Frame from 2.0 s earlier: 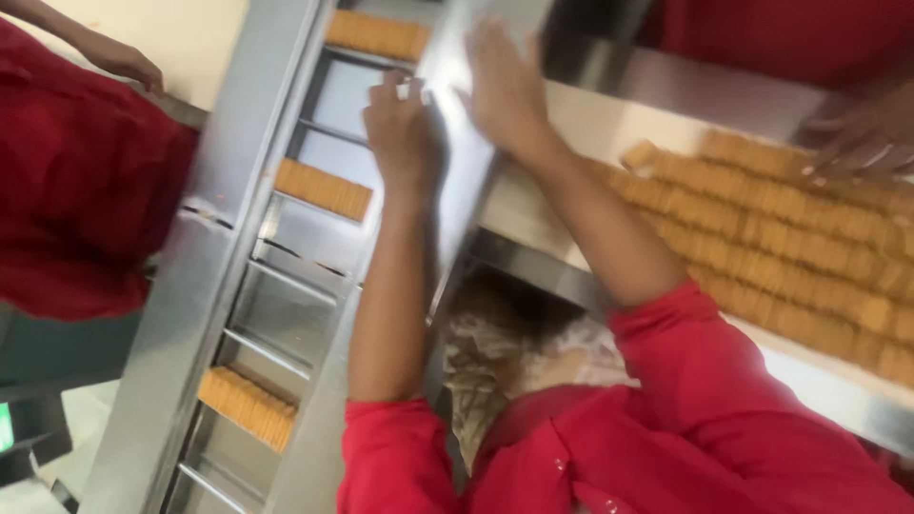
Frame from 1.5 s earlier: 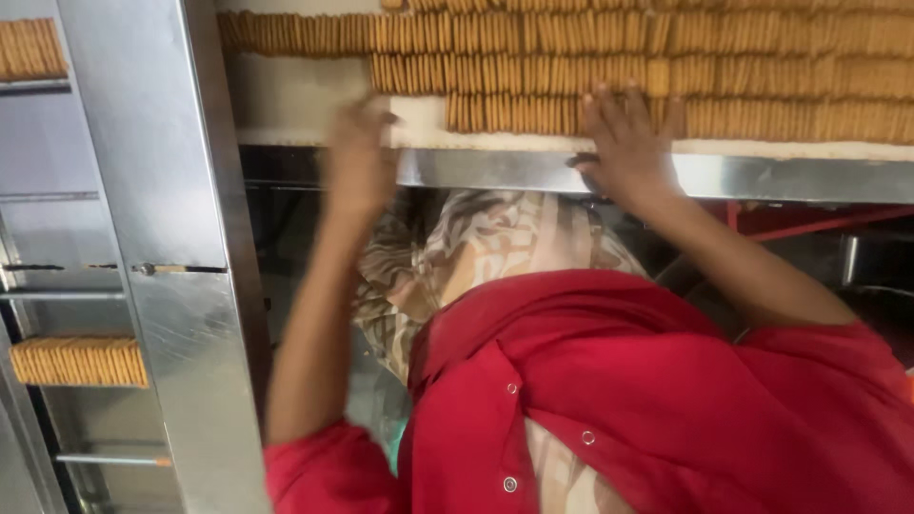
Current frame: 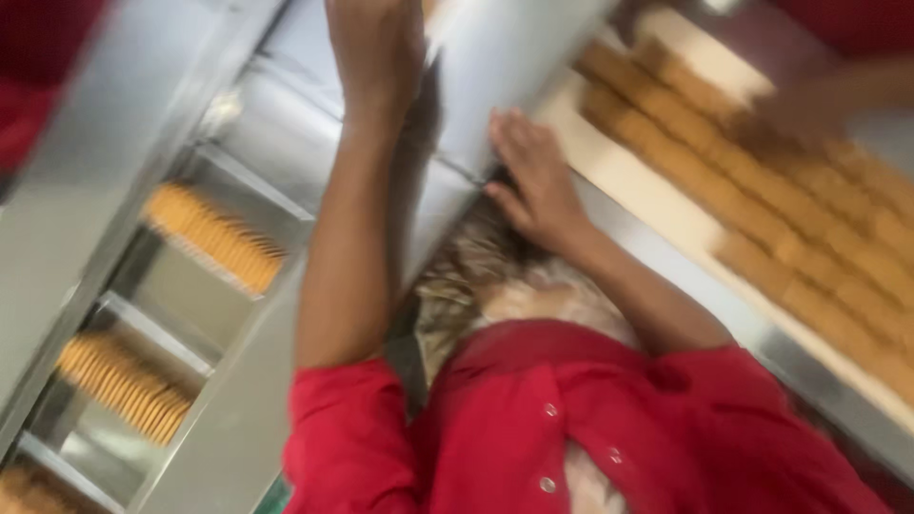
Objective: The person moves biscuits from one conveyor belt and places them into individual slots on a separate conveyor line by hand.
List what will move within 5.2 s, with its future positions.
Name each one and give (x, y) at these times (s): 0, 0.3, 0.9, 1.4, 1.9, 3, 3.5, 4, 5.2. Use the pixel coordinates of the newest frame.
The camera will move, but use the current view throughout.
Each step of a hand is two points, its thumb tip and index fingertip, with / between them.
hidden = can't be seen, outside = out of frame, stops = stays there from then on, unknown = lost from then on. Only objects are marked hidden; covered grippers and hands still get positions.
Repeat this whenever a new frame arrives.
stack of golden biscuits: (646, 146) (610, 107) (557, 121) (256, 57) (308, 25) hidden hidden hidden hidden
stack of golden biscuits: hidden hidden hidden hidden (706, 232) (636, 198) (146, 57) hidden hidden
stack of golden biscuits: hidden hidden hidden hidden hidden hidden hidden (575, 139) (535, 179)
left hand: (442, 12)/(442, 18) (561, 117)/(563, 76) (563, 136)/(558, 96) (229, 34)/(186, 11) (283, 34)/(282, 5) (603, 184)/(608, 153) (185, 26)/(160, 7) (343, 48)/(338, 10) (501, 189)/(506, 155)
right hand: (486, 177)/(495, 117) (621, 167)/(647, 115) (567, 150)/(580, 105) (291, 100)/(264, 18) (481, 266)/(470, 203) (632, 215)/(659, 171) (247, 69)/(243, 5) (436, 236)/(437, 163) (560, 212)/(566, 177)

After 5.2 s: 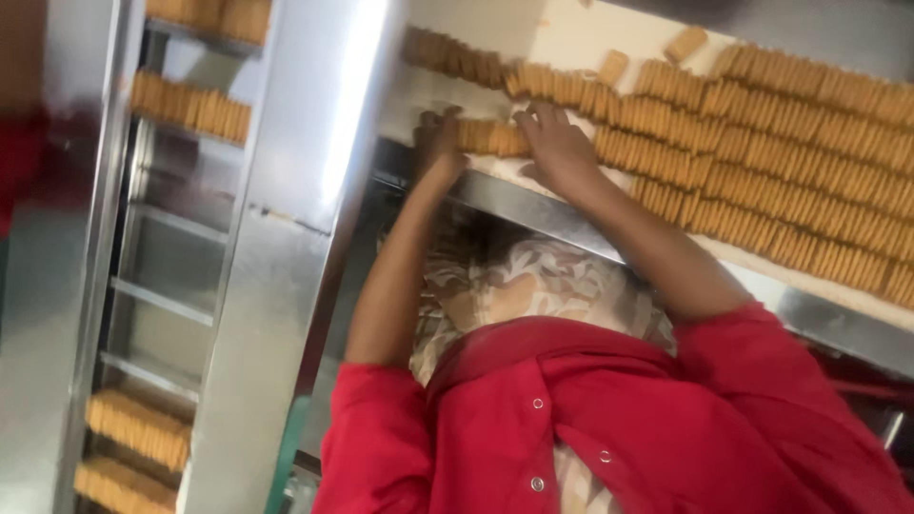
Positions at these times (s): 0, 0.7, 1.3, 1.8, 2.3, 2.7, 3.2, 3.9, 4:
stack of golden biscuits: (490, 137) (150, 58) outside hidden hidden hidden hidden hidden hidden
stack of golden biscuits: hidden hidden (645, 187) (655, 124) (624, 157) (236, 20) (169, 26) hidden hidden
stack of golden biscuits: hidden hidden hidden hidden hidden hidden (436, 74) (511, 73) (504, 73)
left hand: (467, 155)/(463, 118) (139, 48)/(94, 29) (179, 37)/(156, 9) (600, 158)/(592, 142) (604, 143)/(610, 117) (228, 18)/outside (99, 43)/(94, 33) (481, 108)/(466, 64) (469, 104)/(463, 64)
right hand: (527, 166)/(526, 127) (187, 83)/(168, 17) (397, 230)/(378, 159) (713, 163)/(725, 128) (626, 187)/(640, 125) (298, 66)/outside (305, 143)/(263, 70) (537, 146)/(574, 91) (534, 130)/(551, 91)

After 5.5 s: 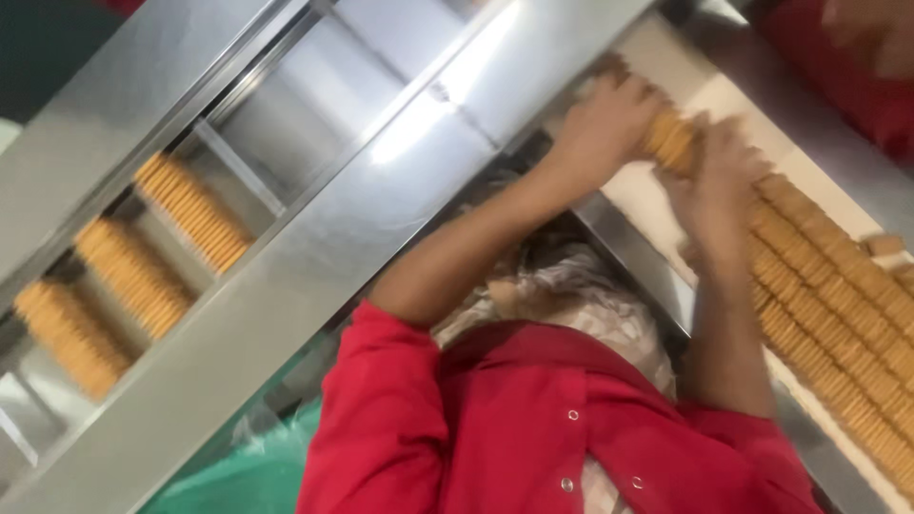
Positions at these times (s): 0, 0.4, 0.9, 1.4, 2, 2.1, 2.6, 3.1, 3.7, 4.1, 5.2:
stack of golden biscuits: (668, 140) outside outside hidden hidden hidden hidden hidden hidden hidden hidden
stack of golden biscuits: hidden hidden (706, 246) (706, 246) (645, 234) (662, 234) (402, 18) outside hidden hidden hidden
stack of golden biscuits: hidden hidden hidden hidden hidden hidden hidden hidden (628, 181) (615, 184) (328, 87)
left hand: (632, 145)/(644, 112) outside outside (615, 246)/(628, 224) (618, 222)/(623, 213) (632, 218)/(639, 204) (394, 14)/outside outside (493, 148)/(502, 132) (562, 178)/(575, 150) (318, 107)/(318, 47)
right hand: (647, 177)/(690, 122) (425, 13)/outside (513, 39)/outside (706, 305)/(747, 270) (648, 267)/(674, 234) (656, 255)/(686, 223) (423, 63)/(444, 4) outside (510, 241)/(545, 183) (639, 232)/(657, 208) (357, 128)/(363, 93)

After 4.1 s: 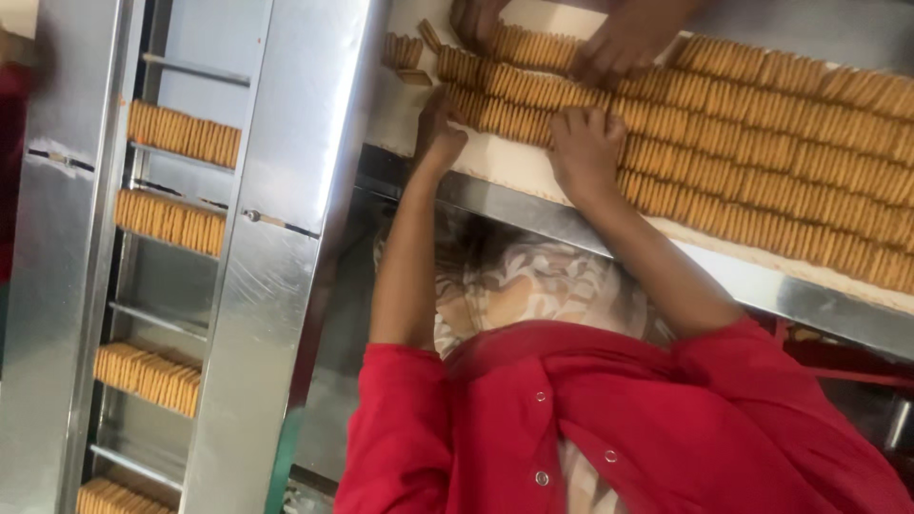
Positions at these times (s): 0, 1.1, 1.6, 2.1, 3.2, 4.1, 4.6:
stack of golden biscuits: (503, 117) (153, 221) (160, 137) (160, 137) hidden hidden hidden
stack of golden biscuits: hidden hidden (565, 231) (588, 182) (291, 140) outside outside
stack of golden biscuits: hidden hidden hidden hidden hidden (508, 108) (549, 111)
left hand: (458, 135)/(454, 101) (176, 229)/(131, 181) (298, 205)/(288, 147) (501, 185)/(507, 172) (262, 140)/(203, 99) (214, 127)/(207, 112) (523, 179)/(515, 101)
right hand: (552, 151)/(556, 119) (200, 244)/(181, 211) (305, 233)/(277, 206) (620, 230)/(641, 178) (318, 181)/(297, 126) (250, 107)/(247, 67) (579, 161)/(598, 113)

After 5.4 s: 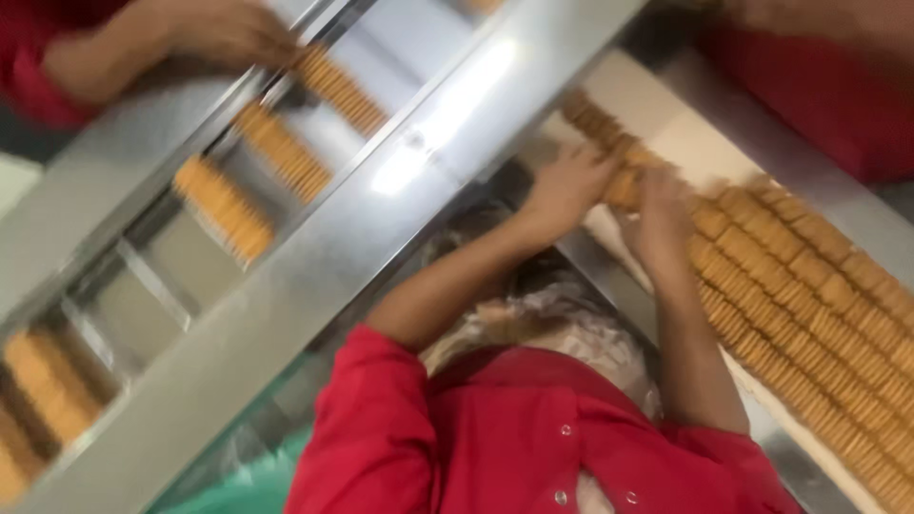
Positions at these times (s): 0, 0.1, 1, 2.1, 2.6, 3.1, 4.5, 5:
stack of golden biscuits: (623, 186) (597, 167) (226, 145) hidden hidden hidden hidden hidden
stack of golden biscuits: hidden hidden (519, 284) (571, 276) (280, 177) (280, 154) hidden hidden
stack of golden biscuits: hidden hidden hidden hidden hidden hidden (386, 150) (312, 87)
left hand: (594, 187)/(618, 161) (570, 169)/(594, 137) (201, 150)/(213, 120) (548, 259)/(558, 244) (265, 154)/(246, 132) unknown
right hand: (607, 203)/(641, 162) (592, 204)/(616, 148) (333, 298)/(309, 247) (572, 302)/(596, 268) (315, 213)/(303, 165) (338, 319)/(330, 259) (399, 189)/(411, 129) (349, 123)/(349, 96)

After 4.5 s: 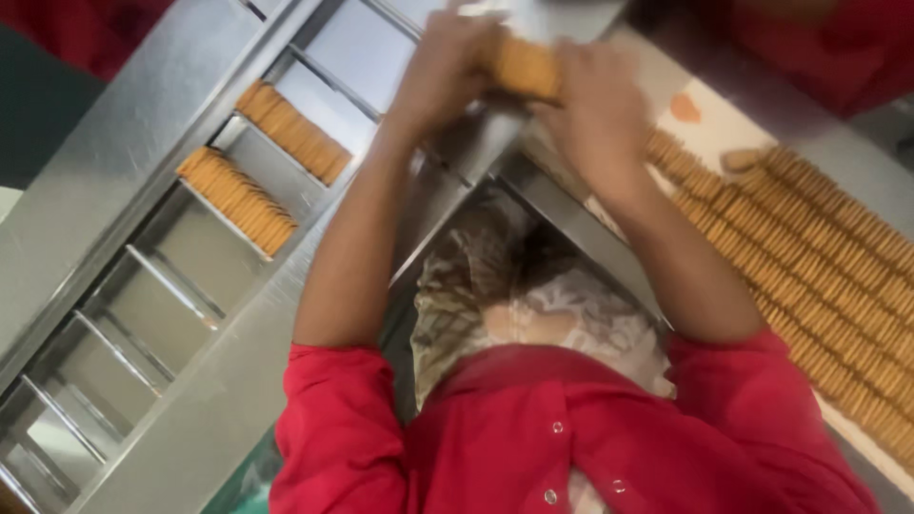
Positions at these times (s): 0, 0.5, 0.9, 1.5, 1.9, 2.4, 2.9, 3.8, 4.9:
stack of golden biscuits: (526, 67) outside outside hidden hidden hidden hidden hidden hidden
stack of golden biscuits: hidden hidden (735, 288) (678, 271) (645, 243) (429, 99) (380, 38) hidden hidden
stack of golden biscuits: hidden hidden hidden hidden hidden hidden hidden (636, 208) (551, 180)
left hand: (492, 71)/(503, 25) (401, 9)/outside (598, 185)/(625, 143) (618, 249)/(634, 238) (619, 246)/(611, 222) (413, 78)/(404, 38) (374, 14)/outside (452, 115)/(439, 94) (514, 187)/(532, 155)
right hand: (534, 110)/(563, 41) (477, 39)/(486, 7) (589, 209)/(645, 167) (689, 319)/(705, 299) (642, 268)/(668, 228) (460, 142)/(472, 71) (441, 93)/(438, 70) (639, 276)/(653, 257) (567, 217)/(583, 182)

